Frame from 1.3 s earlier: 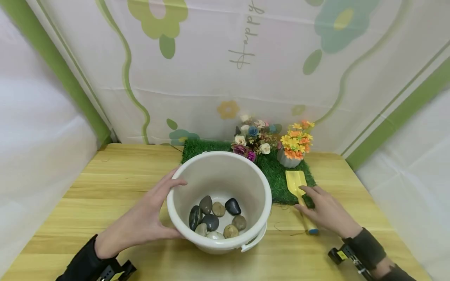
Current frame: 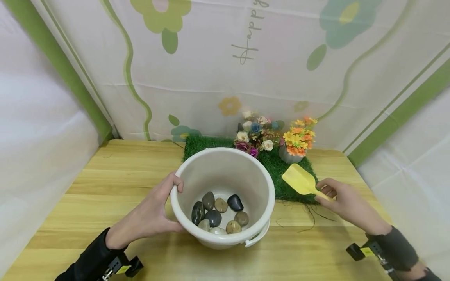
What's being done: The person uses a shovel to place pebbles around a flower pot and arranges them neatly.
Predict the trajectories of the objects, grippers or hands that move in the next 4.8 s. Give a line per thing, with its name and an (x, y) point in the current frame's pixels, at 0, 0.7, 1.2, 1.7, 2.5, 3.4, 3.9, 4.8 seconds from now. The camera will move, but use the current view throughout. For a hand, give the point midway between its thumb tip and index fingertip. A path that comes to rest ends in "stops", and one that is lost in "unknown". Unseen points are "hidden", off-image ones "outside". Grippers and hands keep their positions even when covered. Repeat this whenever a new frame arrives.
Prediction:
yellow toy shovel: (307, 186) (307, 167) (276, 161) (245, 165) (220, 195) (215, 199) stops
right hand: (318, 195) (325, 179) (296, 169) (266, 166) (234, 185) (227, 190) stops

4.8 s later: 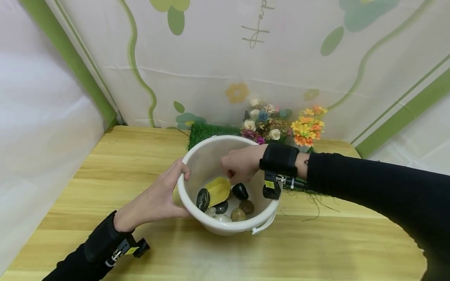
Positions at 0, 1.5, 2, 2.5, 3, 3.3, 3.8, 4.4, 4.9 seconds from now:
dark striped oblong pebble: (203, 199) (201, 197) (199, 197) (198, 197) (197, 196) (197, 194) (197, 193) (198, 188) (202, 183)
right hand: (235, 179) (232, 190) (233, 189) (230, 192) (232, 190) (231, 189) (234, 187) (236, 183) (242, 179)

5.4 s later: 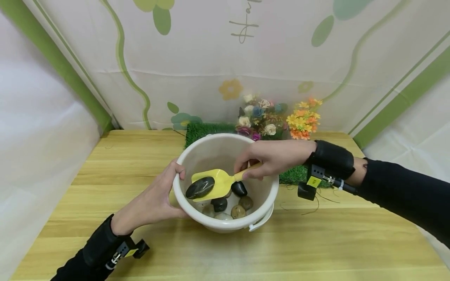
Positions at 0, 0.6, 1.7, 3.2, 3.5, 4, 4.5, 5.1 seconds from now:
yellow toy shovel: (224, 182) (241, 166) (325, 141) (329, 160) (332, 160) (340, 161) (349, 153) (344, 135)
dark striped oblong pebble: (200, 187) (215, 168) (303, 132) (309, 154) stops
right hand: (239, 177) (261, 165) (352, 145) (346, 164) (349, 165) (359, 166) (372, 160) (370, 146)

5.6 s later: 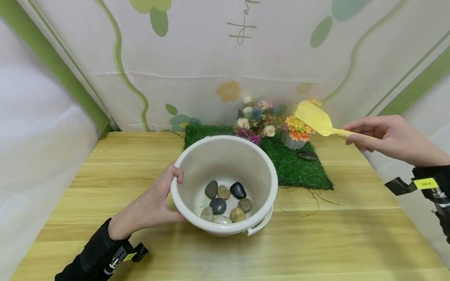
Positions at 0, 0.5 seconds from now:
yellow toy shovel: (323, 124) (283, 128)
right hand: (353, 134) (314, 133)

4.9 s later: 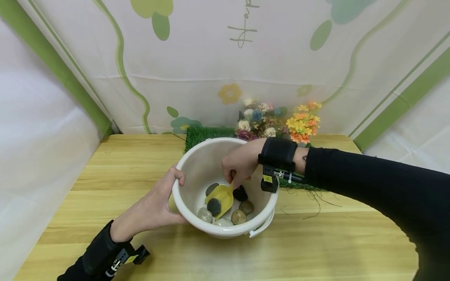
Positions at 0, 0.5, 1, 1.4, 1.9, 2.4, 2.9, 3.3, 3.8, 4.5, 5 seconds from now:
round dark gray pebble: (214, 207) (207, 208) (203, 210) (203, 208) (204, 211) (203, 210) (203, 211) (205, 209) (206, 208) stops
right hand: (238, 187) (233, 190) (226, 191) (228, 189) (226, 194) (228, 193) (229, 192) (232, 189) (236, 189) (238, 187) (239, 185)

